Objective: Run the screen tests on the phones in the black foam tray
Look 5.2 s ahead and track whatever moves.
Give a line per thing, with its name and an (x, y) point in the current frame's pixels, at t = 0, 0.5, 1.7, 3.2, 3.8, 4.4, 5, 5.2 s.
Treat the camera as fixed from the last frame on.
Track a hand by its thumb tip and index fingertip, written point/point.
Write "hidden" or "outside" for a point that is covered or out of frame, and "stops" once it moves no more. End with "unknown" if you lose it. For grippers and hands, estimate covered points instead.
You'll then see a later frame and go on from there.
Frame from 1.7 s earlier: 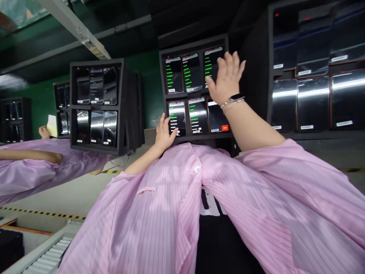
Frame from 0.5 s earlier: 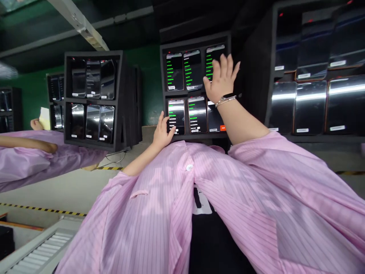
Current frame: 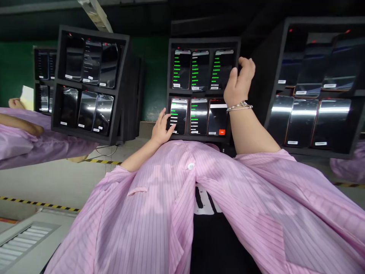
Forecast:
orange-edged smartphone: (217, 117) (217, 117) (225, 118) (216, 117) stops
right hand: (237, 69)/(236, 61) (220, 96)/(216, 99) (244, 70)/(221, 98) (218, 137)/(222, 126) (209, 131)/(219, 116) (257, 80)/(271, 57) (203, 87)/(209, 72) (206, 82)/(213, 67)

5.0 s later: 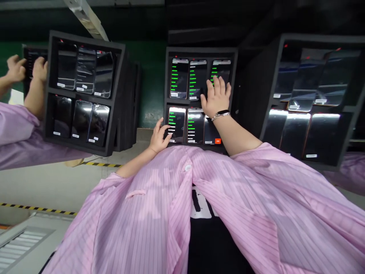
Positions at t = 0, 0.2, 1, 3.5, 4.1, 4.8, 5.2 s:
black foam tray of phones: (199, 101) (199, 101) (199, 101) (213, 99) (203, 100) (200, 104) (200, 104)
orange-edged smartphone: (212, 131) (212, 131) (212, 131) (235, 123) (224, 125) (215, 130) (215, 130)
left hand: (171, 134)/(170, 127) (171, 134)/(170, 126) (169, 132)/(169, 126) (167, 134)/(169, 130) (170, 139)/(168, 130) (173, 133)/(163, 117) (174, 134)/(162, 117)
right hand: (201, 95)/(207, 80) (205, 91)/(212, 76) (206, 95)/(216, 80) (261, 135)/(249, 127) (233, 138)/(232, 130) (207, 139)/(217, 125) (208, 134)/(219, 122)

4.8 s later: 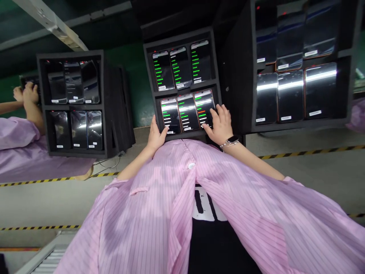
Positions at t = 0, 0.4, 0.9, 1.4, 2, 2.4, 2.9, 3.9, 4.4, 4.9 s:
left hand: (168, 127)/(155, 114) (169, 128)/(155, 115) (168, 127)/(155, 114) (169, 126)/(157, 114) (168, 127)/(159, 117) (168, 126)/(160, 117) (169, 126)/(159, 116) (204, 132)/(204, 133) stops
right hand: (203, 125)/(210, 109) (203, 120)/(212, 106) (218, 112)/(218, 101) (207, 94)/(211, 87) (189, 81)/(192, 66) (211, 83)/(204, 84) (202, 95)/(200, 95) (208, 115)/(206, 111) (189, 81)/(193, 65) unknown

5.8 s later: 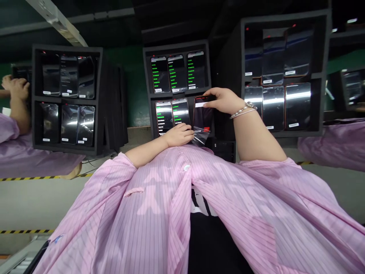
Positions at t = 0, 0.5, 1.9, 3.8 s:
orange-edged smartphone: (203, 114) (192, 113) stops
left hand: (191, 138)/(193, 139) (172, 123)/(168, 109) (167, 138)/(159, 124) unknown
right hand: (202, 107)/(200, 97) (217, 112)/(218, 96) outside unknown

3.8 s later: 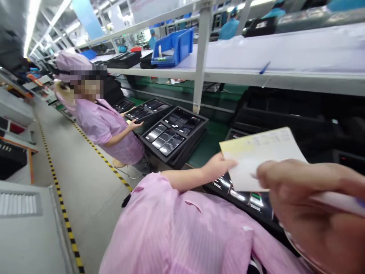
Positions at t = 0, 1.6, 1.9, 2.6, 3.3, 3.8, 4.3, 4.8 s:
yellow-backed label sheet: hidden (292, 161) (296, 168) (303, 176) (301, 174) (304, 174) (302, 174) (301, 173)
white pen: hidden (308, 187) (290, 182) (313, 199) (314, 216) (314, 208) (308, 202) (312, 205)

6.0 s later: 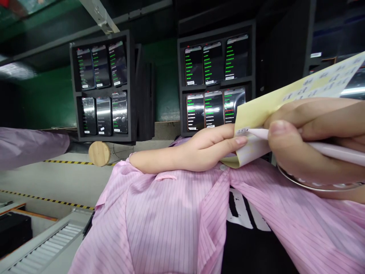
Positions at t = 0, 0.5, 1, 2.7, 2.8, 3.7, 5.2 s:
yellow-backed label sheet: (291, 97) (289, 98) (294, 80) hidden outside hidden hidden
white pen: (314, 146) (311, 148) (306, 149) (307, 136) (288, 131) (242, 112) (246, 111)
left hand: (263, 140)/(245, 152) (258, 139)/(243, 152) (254, 125)/(254, 131) unknown
right hand: (264, 130)/(307, 154) (263, 131)/(309, 158) (259, 131)/(260, 119) (287, 120)/(295, 113) (274, 119)/(279, 112) (238, 115)/(242, 102) (237, 113)/(249, 98)

